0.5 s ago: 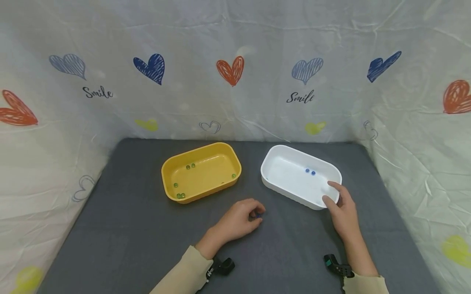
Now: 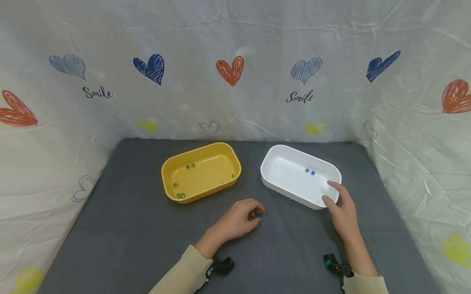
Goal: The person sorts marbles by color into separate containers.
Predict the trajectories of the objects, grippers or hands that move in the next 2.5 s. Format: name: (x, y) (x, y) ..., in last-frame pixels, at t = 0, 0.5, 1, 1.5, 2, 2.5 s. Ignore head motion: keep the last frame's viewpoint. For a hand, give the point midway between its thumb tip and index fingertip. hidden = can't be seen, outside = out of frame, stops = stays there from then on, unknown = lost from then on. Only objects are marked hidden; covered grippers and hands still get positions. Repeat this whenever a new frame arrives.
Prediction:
left hand: (262, 217) (266, 212) (277, 190) (275, 177) stops

